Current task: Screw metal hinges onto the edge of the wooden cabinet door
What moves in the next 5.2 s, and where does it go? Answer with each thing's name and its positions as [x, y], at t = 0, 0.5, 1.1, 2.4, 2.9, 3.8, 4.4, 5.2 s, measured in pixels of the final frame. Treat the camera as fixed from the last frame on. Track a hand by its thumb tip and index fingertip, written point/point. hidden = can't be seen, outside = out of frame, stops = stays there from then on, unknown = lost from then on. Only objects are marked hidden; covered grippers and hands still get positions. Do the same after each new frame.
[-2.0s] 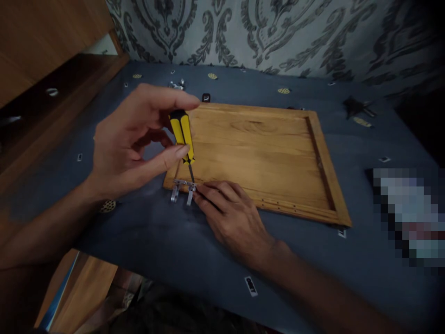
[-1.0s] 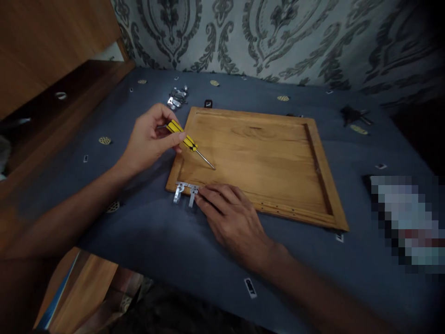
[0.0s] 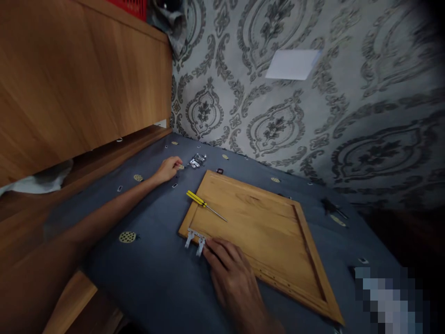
left hand: [185, 165]/[183, 163] [181, 173]/[178, 171] [175, 178]/[176, 178] unknown

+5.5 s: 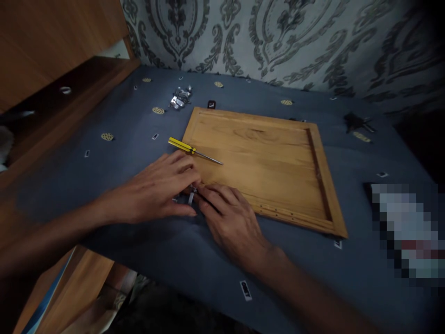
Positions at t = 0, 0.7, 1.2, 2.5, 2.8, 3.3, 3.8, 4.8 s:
left hand: [194, 207]/[191, 194] [193, 207]/[192, 196] [195, 202]/[193, 195] [203, 189]/[194, 199] [197, 188]/[193, 197] [192, 189]/[187, 190] stops

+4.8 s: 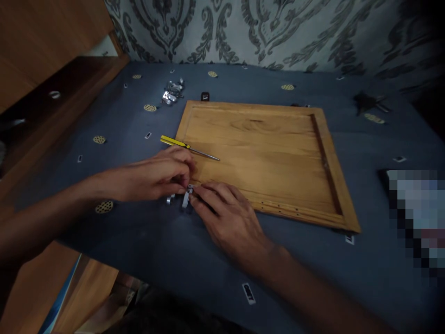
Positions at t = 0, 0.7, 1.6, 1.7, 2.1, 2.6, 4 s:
left hand: [185, 187]/[181, 191] [187, 188]/[182, 190] [190, 188]/[182, 186] [192, 188]/[182, 185] [191, 187]/[180, 186] [182, 184]/[194, 187] [182, 193]/[192, 175]

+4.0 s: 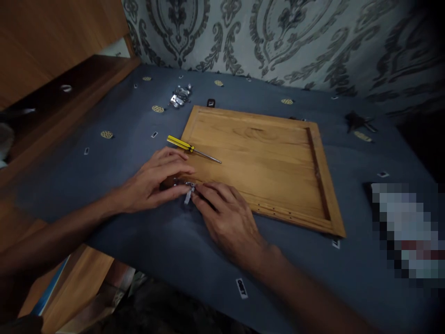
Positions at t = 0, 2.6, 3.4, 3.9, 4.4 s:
yellow and black screwdriver: [192, 149] [192, 149] [170, 122] [176, 159] [177, 162]
left hand: [187, 189]/[196, 173] [174, 128]/[176, 119] [145, 75]/[150, 90] [155, 127]/[166, 129] [160, 134]/[168, 136]

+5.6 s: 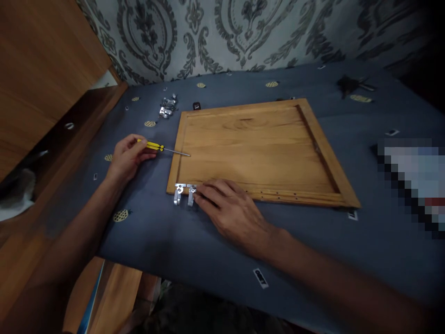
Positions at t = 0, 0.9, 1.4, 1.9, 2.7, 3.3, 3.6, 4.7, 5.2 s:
yellow and black screwdriver: [162, 148] [164, 158] stops
left hand: [148, 138]/[147, 143] [194, 186]/[184, 193] [196, 209]/[189, 190] [198, 209]/[192, 188] stops
right hand: [201, 203]/[195, 199] [200, 204]/[194, 198] [199, 203]/[194, 197] [200, 204]/[193, 198] [197, 192]/[189, 192] [193, 191]/[188, 195] [193, 192]/[189, 194] [193, 190]/[191, 195] [194, 192]/[187, 191]

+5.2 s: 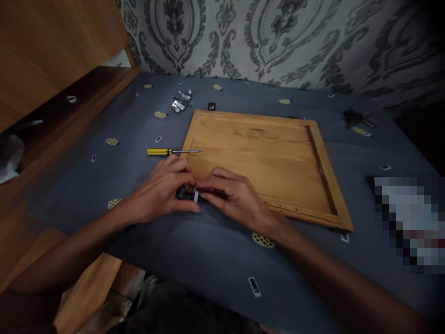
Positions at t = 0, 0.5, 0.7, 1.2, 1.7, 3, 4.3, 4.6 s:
yellow and black screwdriver: [172, 151] [172, 151] [172, 151] [172, 151] [172, 151] [172, 151] [171, 152] [161, 138]
left hand: [204, 211]/[196, 191] [203, 211]/[196, 191] [203, 211]/[195, 191] [203, 212]/[197, 190] [202, 211]/[195, 190] [203, 213]/[194, 191] [160, 155]/[161, 153] [149, 136]/[147, 136]
right hand: [201, 192]/[193, 189] [199, 189]/[194, 194] [198, 190]/[193, 193] [200, 191]/[192, 191] [199, 189]/[193, 190] [212, 207]/[197, 197] stops

